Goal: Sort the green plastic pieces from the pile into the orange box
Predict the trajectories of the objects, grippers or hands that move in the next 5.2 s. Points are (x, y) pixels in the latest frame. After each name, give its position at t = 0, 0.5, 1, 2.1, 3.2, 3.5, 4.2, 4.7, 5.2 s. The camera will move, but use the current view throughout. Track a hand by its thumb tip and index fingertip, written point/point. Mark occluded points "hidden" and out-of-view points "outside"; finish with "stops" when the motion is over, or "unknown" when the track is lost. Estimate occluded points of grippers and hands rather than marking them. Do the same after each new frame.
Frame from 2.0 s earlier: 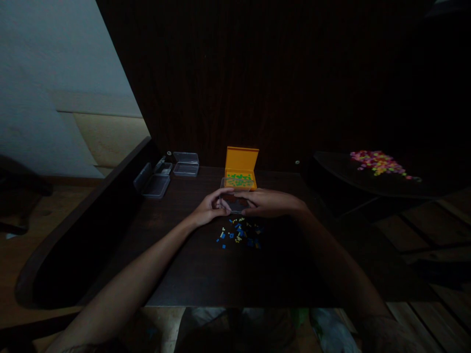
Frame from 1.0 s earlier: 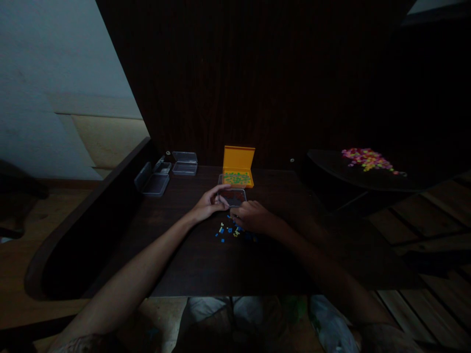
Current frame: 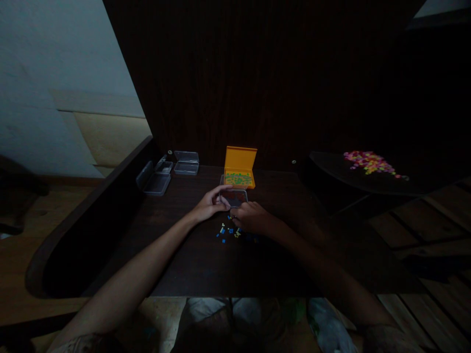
right hand: (235, 221)/(233, 218) (235, 224)/(232, 220) (236, 203)/(235, 203) (233, 203)/(230, 203) (230, 205)/(227, 205) (227, 202)/(224, 201) (229, 198)/(226, 198) (229, 202)/(227, 205) (230, 205)/(228, 207)

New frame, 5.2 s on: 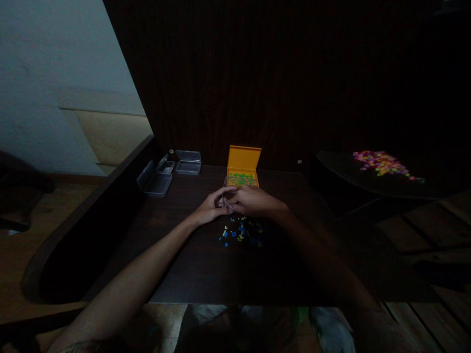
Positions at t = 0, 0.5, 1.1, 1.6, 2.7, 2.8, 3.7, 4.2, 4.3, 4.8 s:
right hand: (233, 207)/(231, 209) (232, 207)/(229, 209) (234, 205)/(230, 208) (246, 196)/(237, 196) (239, 204)/(234, 206) (239, 205)/(234, 207) (238, 224)/(237, 224) (236, 225)/(234, 222) (235, 224)/(234, 222) (243, 211)/(242, 212)

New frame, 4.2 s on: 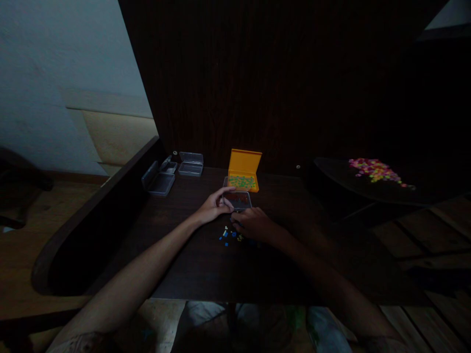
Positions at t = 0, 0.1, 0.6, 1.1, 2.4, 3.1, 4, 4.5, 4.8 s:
right hand: (236, 225)/(234, 223) (235, 225)/(234, 223) (244, 212)/(242, 213) (237, 201)/(236, 203) (234, 205)/(227, 208) (238, 206)/(230, 210) (240, 204)/(230, 205) (240, 216)/(239, 216) (236, 218)/(236, 217)

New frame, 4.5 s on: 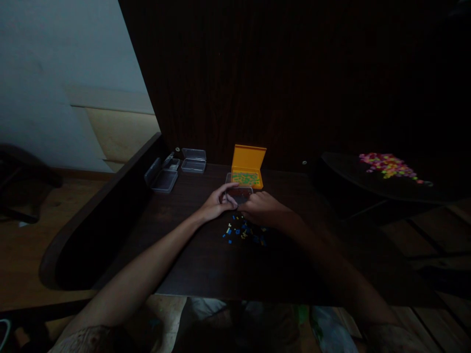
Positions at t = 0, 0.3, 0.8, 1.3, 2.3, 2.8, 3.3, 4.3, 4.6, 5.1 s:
right hand: (243, 213)/(242, 213) (239, 216)/(240, 214) (247, 205)/(247, 208) (246, 204)/(245, 206) (250, 204)/(243, 211) (246, 204)/(236, 208) (247, 199)/(236, 197) (246, 230)/(242, 230) stops

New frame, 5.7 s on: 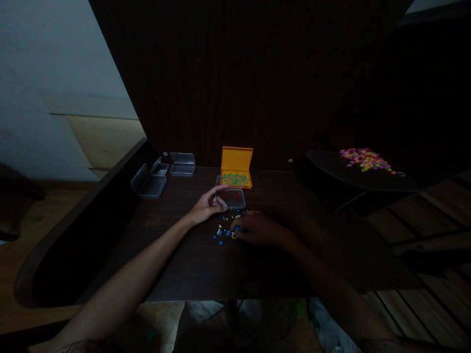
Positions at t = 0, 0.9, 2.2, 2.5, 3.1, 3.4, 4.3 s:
right hand: (236, 234)/(232, 232) (233, 228)/(232, 228) (231, 204)/(229, 206) (229, 205)/(226, 207) (228, 204)/(225, 206) (227, 204)/(226, 204) (234, 193)/(233, 194)

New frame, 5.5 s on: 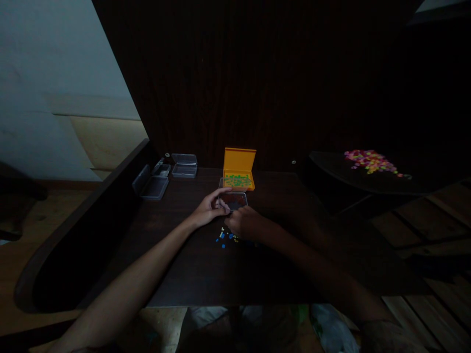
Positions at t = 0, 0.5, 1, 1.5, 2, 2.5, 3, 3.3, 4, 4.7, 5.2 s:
right hand: (229, 227)/(231, 227) (235, 206)/(232, 208) (232, 205)/(231, 207) (239, 201)/(237, 201) (234, 204)/(232, 205) (242, 204)/(241, 207) (243, 206)/(241, 207) (242, 206)/(242, 210) (243, 207)/(239, 210) (241, 205)/(237, 206) (240, 204)/(238, 206)

